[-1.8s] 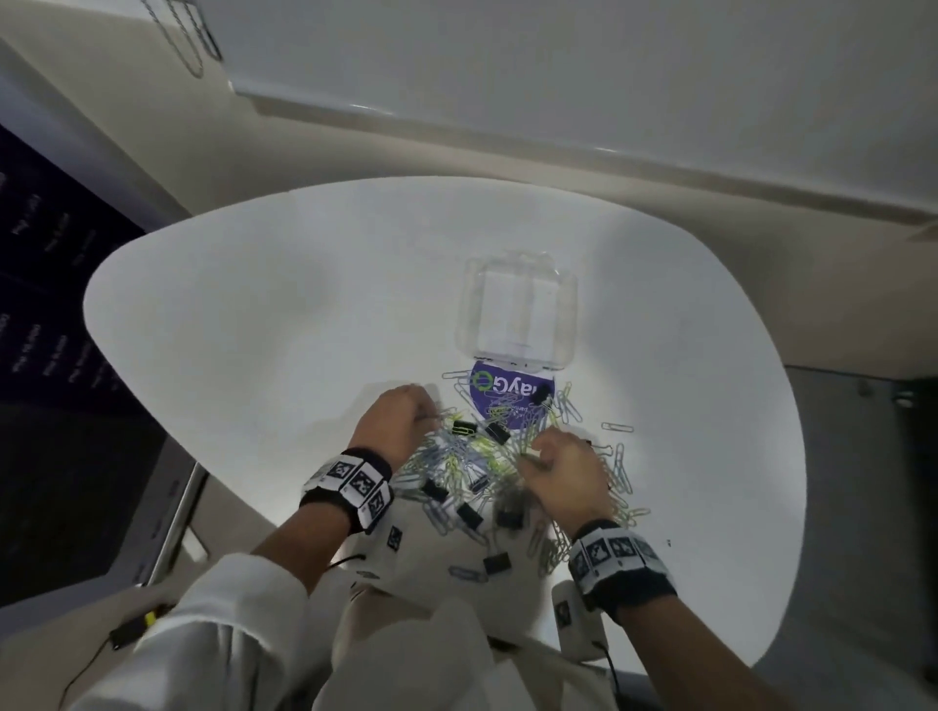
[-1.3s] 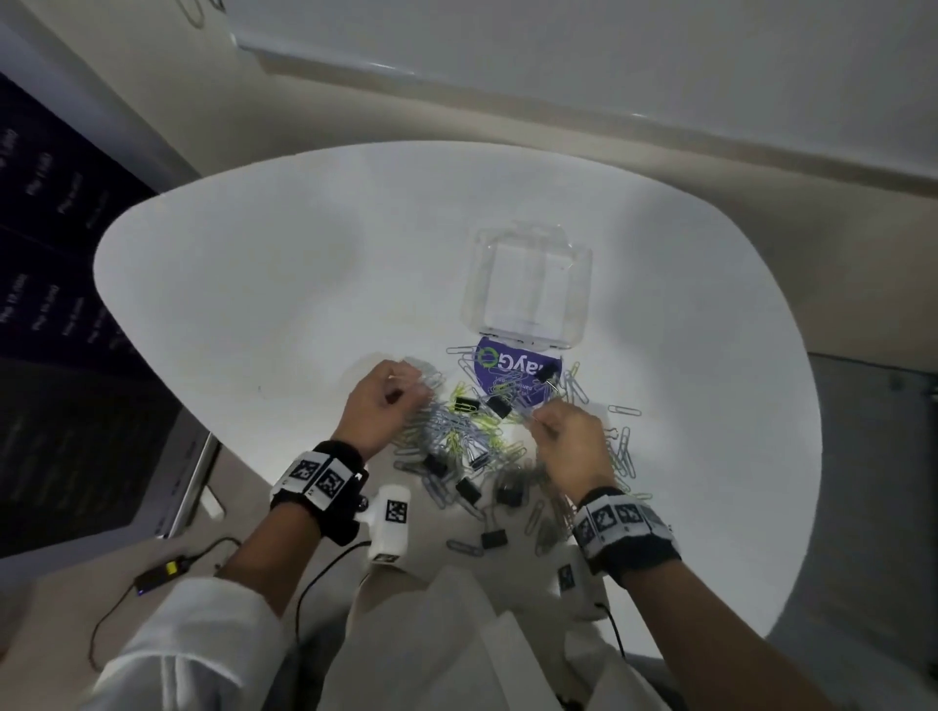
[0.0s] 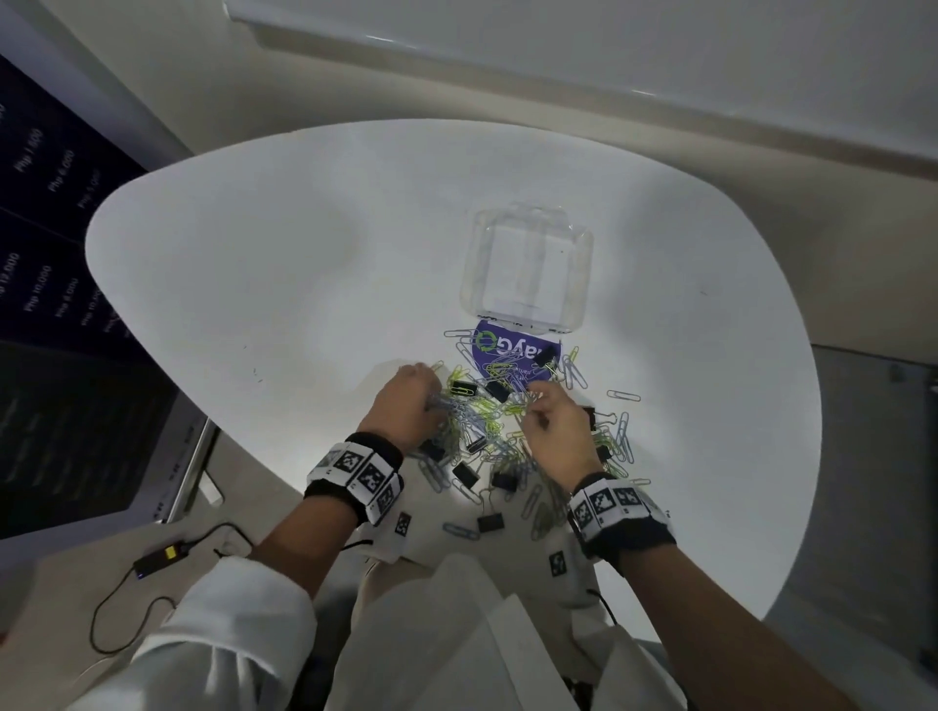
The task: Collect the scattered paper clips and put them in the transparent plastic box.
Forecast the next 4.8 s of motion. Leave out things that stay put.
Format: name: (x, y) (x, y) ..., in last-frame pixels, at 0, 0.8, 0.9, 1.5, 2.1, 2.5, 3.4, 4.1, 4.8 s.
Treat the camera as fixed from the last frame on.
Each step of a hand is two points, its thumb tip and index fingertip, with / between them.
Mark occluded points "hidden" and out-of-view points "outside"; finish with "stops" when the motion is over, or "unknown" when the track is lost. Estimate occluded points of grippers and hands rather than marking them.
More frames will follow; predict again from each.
bunch of blue and green paper clips: (440, 396) (437, 390) (439, 390) (510, 277) (515, 273) (501, 246) (502, 272) stops
bunch of blue paper clips: hidden hidden hidden hidden hidden hidden (571, 369) (557, 389) (578, 379)
left hand: (439, 408)/(436, 391) (435, 383)/(448, 370) (431, 375)/(449, 373) (492, 253)/(499, 273) (513, 215)/(527, 225) (501, 239)/(511, 244) (436, 416)/(424, 406) (425, 382)/(436, 376) (435, 372)/(443, 370)
right hand: (530, 415)/(528, 387) (520, 402)/(523, 407) (523, 405)/(525, 412) (533, 293)/(538, 299) (534, 271)/(524, 280) (513, 270)/(500, 256) (568, 389)/(574, 370) (555, 392)/(557, 389) (575, 372)/(581, 360)

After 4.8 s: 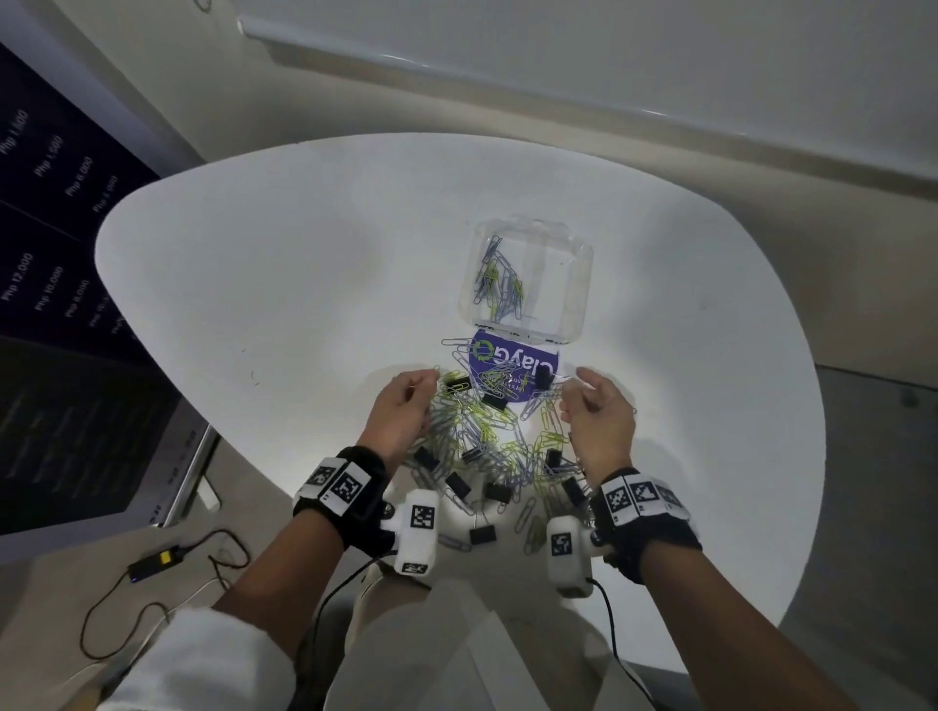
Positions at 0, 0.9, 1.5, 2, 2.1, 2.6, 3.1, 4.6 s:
bunch of blue and green paper clips: (435, 403) (447, 420) (435, 411) (439, 407) (438, 408) (442, 422) (501, 291) (502, 286)
bunch of blue paper clips: (575, 390) (514, 426) (516, 419) (492, 421) (490, 422) (513, 420) (540, 382) hidden
left hand: (430, 379)/(438, 378) (450, 412)/(444, 418) (430, 389)/(435, 400) (448, 399)/(431, 406) (443, 400)/(432, 402) (441, 402)/(446, 412) (492, 278)/(510, 277) (461, 393)/(460, 385)
right hand: (571, 383)/(578, 371) (502, 429)/(508, 428) (520, 420)/(501, 415) (489, 422)/(486, 424) (490, 424)/(486, 424) (516, 410)/(499, 404) (539, 366)/(525, 374) (500, 412)/(505, 398)

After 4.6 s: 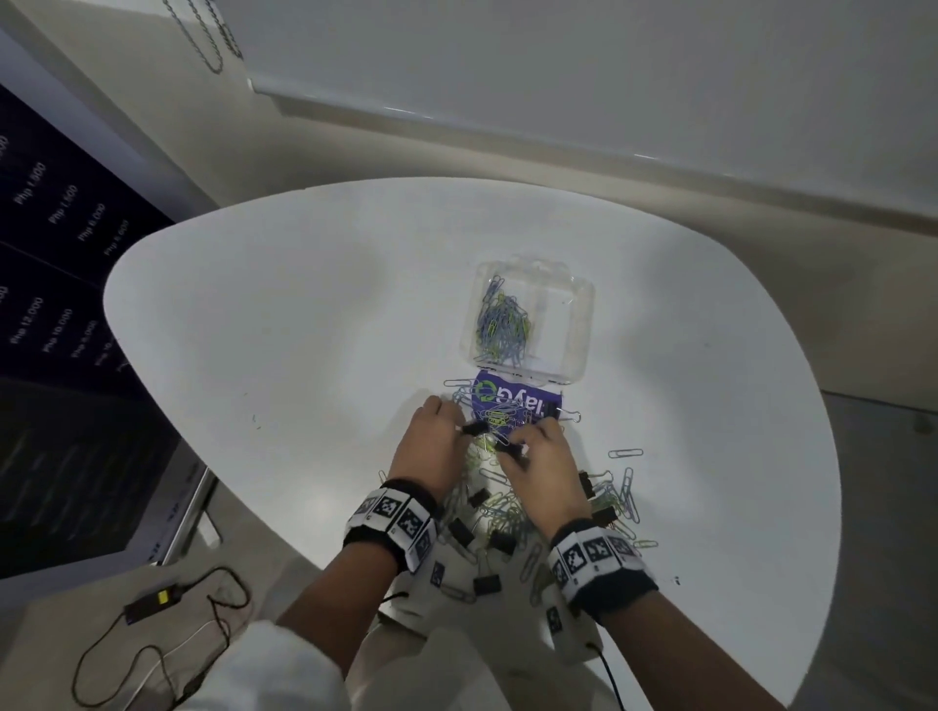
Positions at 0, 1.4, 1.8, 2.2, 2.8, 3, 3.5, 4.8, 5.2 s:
black binder clip: (475, 428) hidden hidden hidden (602, 395) stops
black binder clip: (510, 452) (629, 398) (644, 386) stops
black binder clip: (553, 412) (553, 412) (552, 412) (591, 407) (623, 422) stops
bunch of blue and green paper clips: hidden hidden hidden hidden (504, 458) (504, 458) (478, 432) (460, 458) (460, 440)
left hand: (463, 435)/(462, 428) (546, 430)/(550, 410) (509, 440)/(517, 403) (512, 475)/(521, 428) (479, 469)/(481, 435) (475, 465)/(472, 437) (471, 441)/(475, 421) (460, 448)/(457, 453) (460, 420)/(461, 430)
right hand: (503, 455)/(507, 439) (640, 384)/(638, 382) (570, 415)/(572, 392) (586, 411)/(577, 400) (527, 472)/(521, 443) (509, 474)/(514, 431) (527, 451)/(516, 434) (518, 453)/(510, 444) (534, 444)/(522, 447)

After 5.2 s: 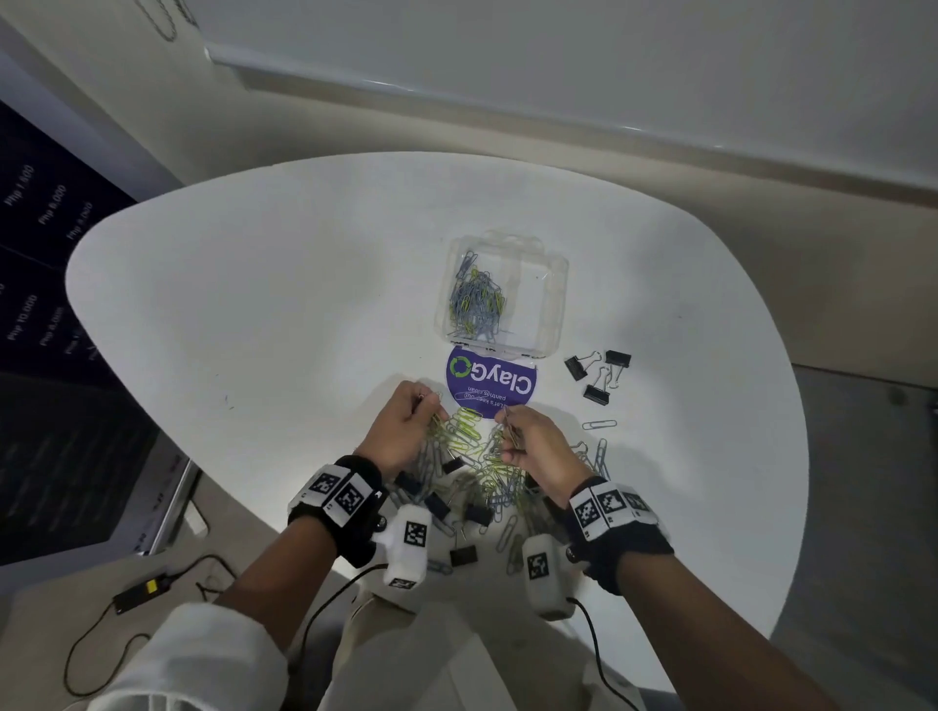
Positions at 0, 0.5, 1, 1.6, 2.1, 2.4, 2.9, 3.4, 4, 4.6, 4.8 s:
bunch of blue and green paper clips: (434, 415) (432, 416) (445, 420) (461, 416) (481, 289) (475, 295) (481, 297) (475, 301) stops
bunch of green paper clips: hidden hidden hidden hidden hidden hidden hidden hidden (461, 434) (435, 412) (430, 414)
left hand: (434, 395)/(436, 405) (438, 384)/(423, 417) (448, 409)/(459, 412) (462, 419)/(454, 419) (492, 279)/(468, 299) (456, 280)/(448, 303) (468, 258)/(482, 264) (434, 354)/(441, 340) (430, 427)/(438, 422) (430, 402)/(441, 397) (424, 410)/(434, 403)
right hand: (509, 417)/(496, 421) (494, 418)/(528, 428) (517, 419)/(495, 416) (503, 427)/(505, 426) (519, 324)/(516, 333) (501, 281)/(501, 287) (504, 280)/(491, 277) (527, 294)/(513, 285) (503, 458)/(510, 421) (505, 427)/(509, 427) (515, 413)/(507, 414)

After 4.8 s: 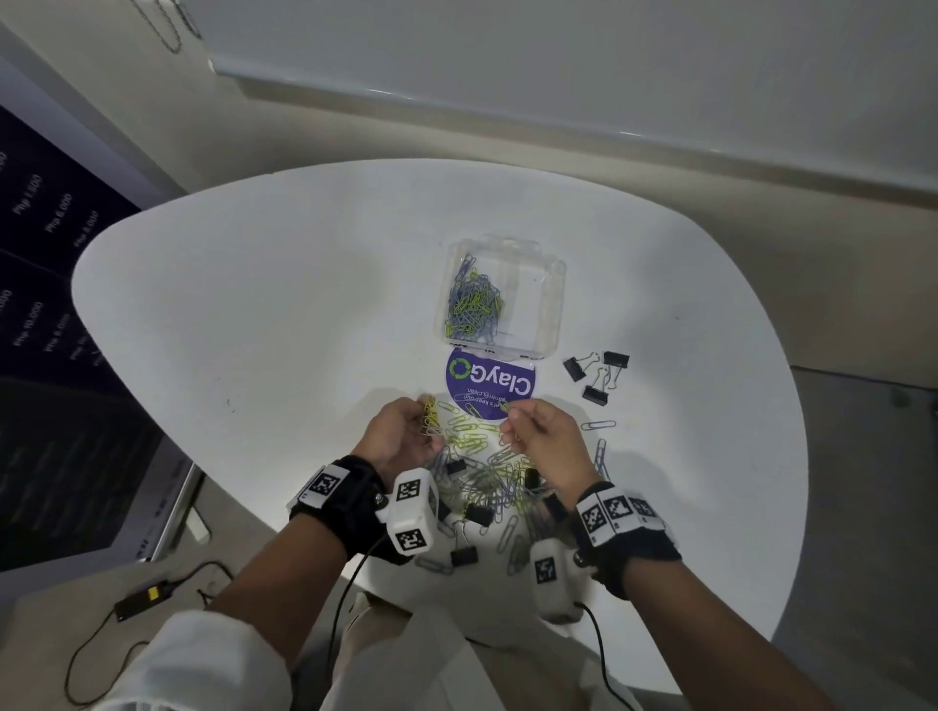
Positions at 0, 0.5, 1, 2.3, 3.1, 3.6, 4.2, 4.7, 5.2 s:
bunch of green paper clips: (429, 415) (435, 416) (468, 429) (454, 425) (439, 413) (484, 293) (479, 302) stops
left hand: (424, 411)/(434, 404) (449, 406)/(451, 420) (464, 434)/(472, 411) (460, 431)/(451, 415) (442, 409)/(432, 418) (481, 282)/(485, 289) (468, 307)/(479, 286) (460, 325)/(465, 319) (439, 453)/(438, 417)
right hand: (514, 413)/(506, 414) (512, 411)/(501, 409) (502, 442)/(507, 424) (521, 415)/(511, 417) (501, 416)/(497, 422) (520, 323)/(508, 317) (507, 267)/(499, 259) (540, 387)/(532, 376) (537, 447)/(535, 428)

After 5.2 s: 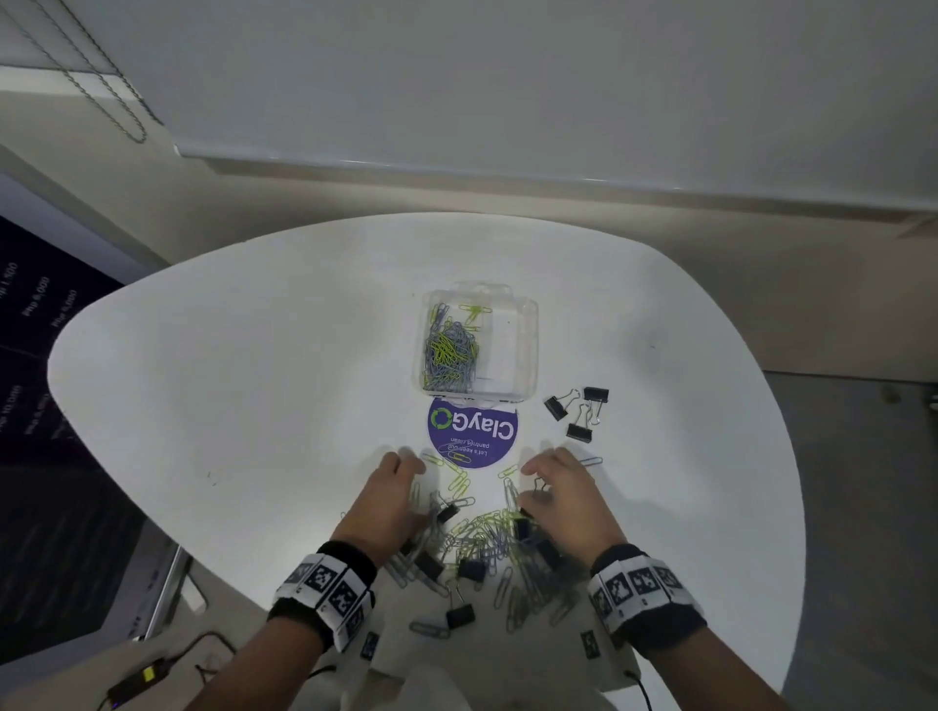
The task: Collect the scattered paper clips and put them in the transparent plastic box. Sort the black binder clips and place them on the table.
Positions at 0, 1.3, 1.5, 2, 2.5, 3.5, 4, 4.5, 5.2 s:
black binder clip: hidden hidden hidden (532, 510) (532, 517) (567, 472) (593, 423) stops
small black binder clip: (447, 513) (447, 513) (447, 513) (447, 513) (466, 513) (477, 488) (539, 423) stops
left hand: (426, 509)/(423, 471) (448, 419)/(455, 383) (464, 404)/(461, 355) (466, 430)/(460, 386) (479, 526)/(473, 505) (487, 493)/(491, 476) (519, 435)/(525, 422) (462, 547)/(474, 515) (385, 553)/(372, 497)
right hand: (525, 493)/(521, 473) (471, 340)/(492, 300) (472, 357)/(483, 317) (515, 423)/(505, 396) (508, 534)/(509, 502) (570, 462)/(573, 442) (595, 426)/(598, 401) (561, 520)/(561, 511) (526, 501)/(531, 503)

